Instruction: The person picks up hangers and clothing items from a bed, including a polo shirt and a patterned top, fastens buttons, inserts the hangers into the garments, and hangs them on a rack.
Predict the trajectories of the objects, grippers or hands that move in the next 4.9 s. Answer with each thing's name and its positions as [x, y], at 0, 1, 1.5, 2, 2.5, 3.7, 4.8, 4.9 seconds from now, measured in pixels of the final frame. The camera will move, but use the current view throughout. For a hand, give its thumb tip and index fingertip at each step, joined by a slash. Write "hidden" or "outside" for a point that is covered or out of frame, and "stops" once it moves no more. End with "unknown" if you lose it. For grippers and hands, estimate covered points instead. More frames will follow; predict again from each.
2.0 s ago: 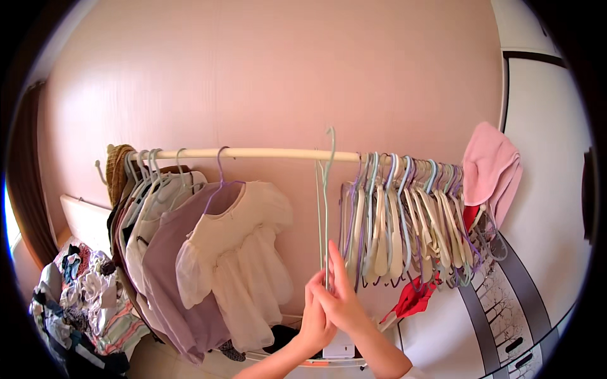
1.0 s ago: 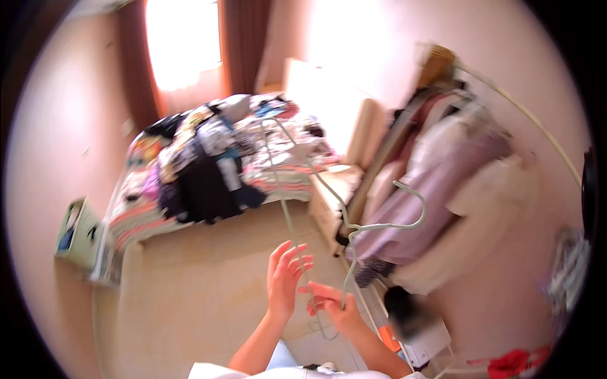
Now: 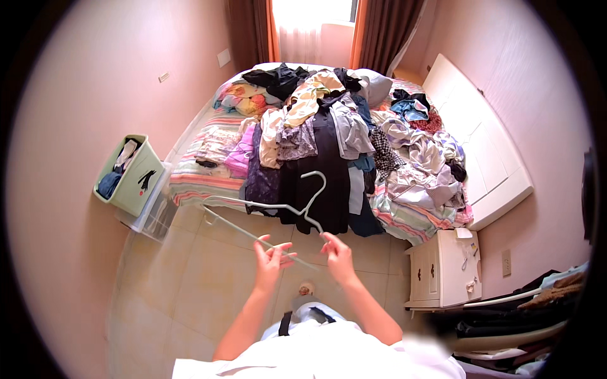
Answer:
light green hanger: [287, 230] [317, 101] [342, 104] [396, 117] [374, 97] [353, 106] [339, 66] [339, 66]
grey polo shirt with white collar: [350, 130] [350, 130] [350, 130] [348, 130] [347, 120] [331, 124] [332, 111] [330, 109]
left hand: [273, 248]/[265, 236] [314, 128]/[310, 133] [349, 127]/[346, 130] [344, 125]/[340, 127] [360, 138]/[357, 140] [296, 99]/[299, 103] [310, 106]/[318, 106] [306, 100]/[314, 97]
right hand: [327, 247]/[323, 236] [341, 138]/[335, 135] [354, 131]/[353, 133] [400, 144]/[400, 147] [360, 126]/[361, 127] [367, 127]/[365, 133] [324, 106]/[319, 103] [327, 98]/[325, 101]

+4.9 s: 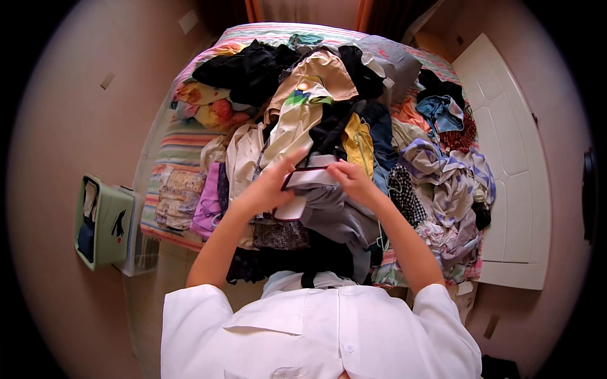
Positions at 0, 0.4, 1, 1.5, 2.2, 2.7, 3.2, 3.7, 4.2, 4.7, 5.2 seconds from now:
light green hanger: [370, 175] [370, 175] hidden hidden [385, 204] [390, 205] [336, 179] [334, 187] [335, 163] [307, 175] [306, 182]
grey polo shirt with white collar: [334, 213] [335, 213] [336, 205] [303, 206] [317, 211] [319, 207] [314, 218] [313, 215] [316, 215] [316, 217] [310, 218]
left hand: [287, 192]/[303, 182] [290, 178]/[299, 167] [294, 193]/[298, 190] [232, 140]/[249, 138] [285, 170]/[279, 170] [277, 171]/[269, 175] [269, 184]/[265, 182] [268, 178]/[265, 177] [264, 166]/[258, 166] [283, 164]/[276, 164] [280, 179]/[273, 163]
right hand: [329, 174]/[325, 174] [310, 187]/[310, 167] [332, 153]/[329, 144] [350, 183]/[333, 161] [385, 182]/[385, 180] [388, 197]/[386, 195] [308, 197]/[305, 188] [362, 175]/[366, 176] [360, 156]/[361, 152] [328, 163]/[329, 160] [334, 181]/[334, 180]

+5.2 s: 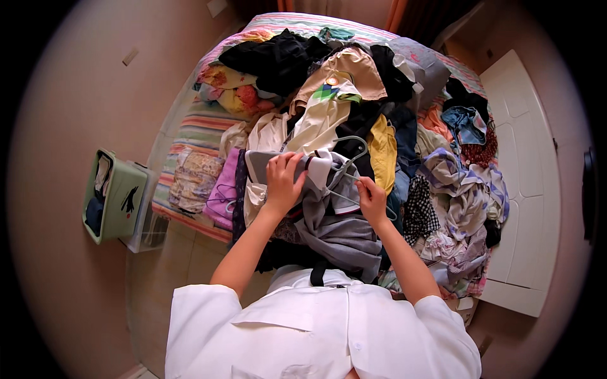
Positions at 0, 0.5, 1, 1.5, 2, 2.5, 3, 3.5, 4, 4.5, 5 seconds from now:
light green hanger: [332, 180] [325, 172] [294, 169] [304, 179] [305, 178] [300, 190] [300, 205] [299, 194] [300, 194] [303, 183] [299, 176]
grey polo shirt with white collar: [330, 216] [331, 214] [315, 211] [331, 210] [332, 211] [333, 212] [333, 213] [335, 213] [333, 213] [333, 210] [328, 207]
left hand: [305, 173]/[300, 156] [303, 174]/[296, 172] [285, 175]/[280, 175] [275, 188]/[279, 184] [274, 187]/[273, 181] [282, 199]/[284, 190] [294, 206]/[300, 196] [287, 200]/[295, 195] [292, 200]/[298, 189] [289, 193]/[288, 194] [280, 179]/[278, 187]
right hand: [358, 182]/[358, 181] [359, 165]/[359, 163] [317, 165]/[326, 158] [363, 159]/[359, 161] [370, 160]/[368, 163] [376, 161]/[372, 161] [382, 164]/[378, 164] [384, 156]/[370, 161] [380, 161]/[379, 168] [391, 152]/[387, 161] [383, 159]/[376, 159]

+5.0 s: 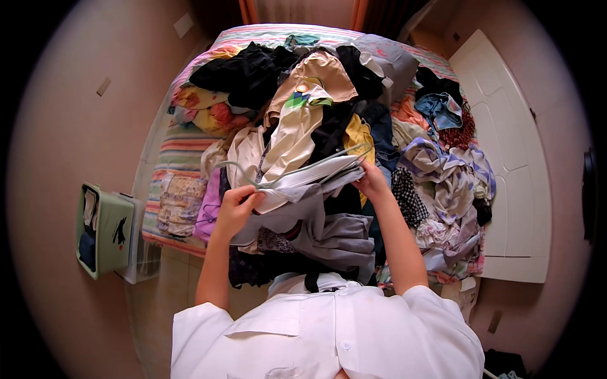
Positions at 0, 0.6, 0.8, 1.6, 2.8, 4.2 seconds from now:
light green hanger: [280, 187] [262, 188] [264, 188] [286, 202] [284, 178] [325, 179]
grey polo shirt with white collar: [313, 213] [307, 213] [307, 213] [323, 216] [307, 215] [333, 209]
left hand: [261, 193]/[261, 200] [247, 196]/[245, 202] [246, 193]/[244, 199] [274, 207]/[280, 198] [266, 181]/[265, 171] [325, 181]/[325, 178]
right hand: [361, 158]/[354, 158] [366, 155]/[352, 157] [361, 168]/[352, 156] [368, 157]/[363, 153] [329, 164]/[330, 159] [348, 191]/[347, 188]

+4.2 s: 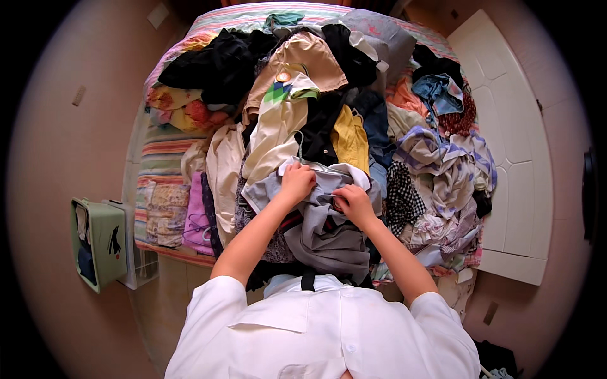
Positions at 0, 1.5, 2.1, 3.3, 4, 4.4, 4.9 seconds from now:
left hand: [313, 183]/[312, 180] [317, 195]/[320, 189] [324, 206]/[326, 195] [319, 196]/[322, 191] [318, 193]/[320, 189] stops
right hand: [337, 198]/[337, 194] [326, 197]/[330, 192] [326, 190]/[329, 189] [324, 197]/[326, 192] [324, 193]/[325, 188] [326, 197]/[327, 189] [319, 199]/[326, 198]

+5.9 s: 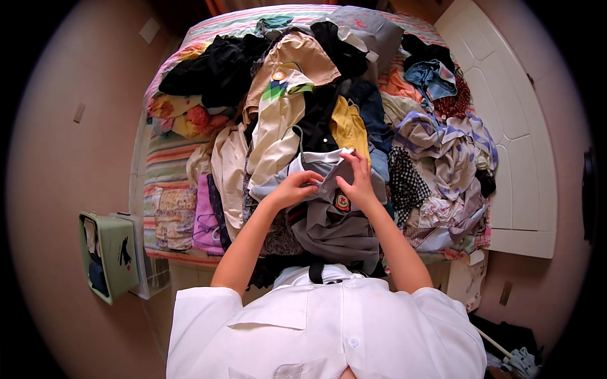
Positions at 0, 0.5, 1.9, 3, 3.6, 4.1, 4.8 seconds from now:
left hand: [317, 191]/[323, 182] [302, 174]/[302, 166] [321, 171]/[320, 168] [320, 174]/[322, 170] [323, 177]/[323, 169] [320, 174]/[320, 166] [323, 171]/[319, 166]
right hand: [338, 178]/[342, 163] [343, 169]/[343, 165] [325, 173]/[328, 169] [325, 179]/[323, 169] [330, 181]/[328, 170] [325, 180]/[330, 176] [327, 179]/[330, 175]

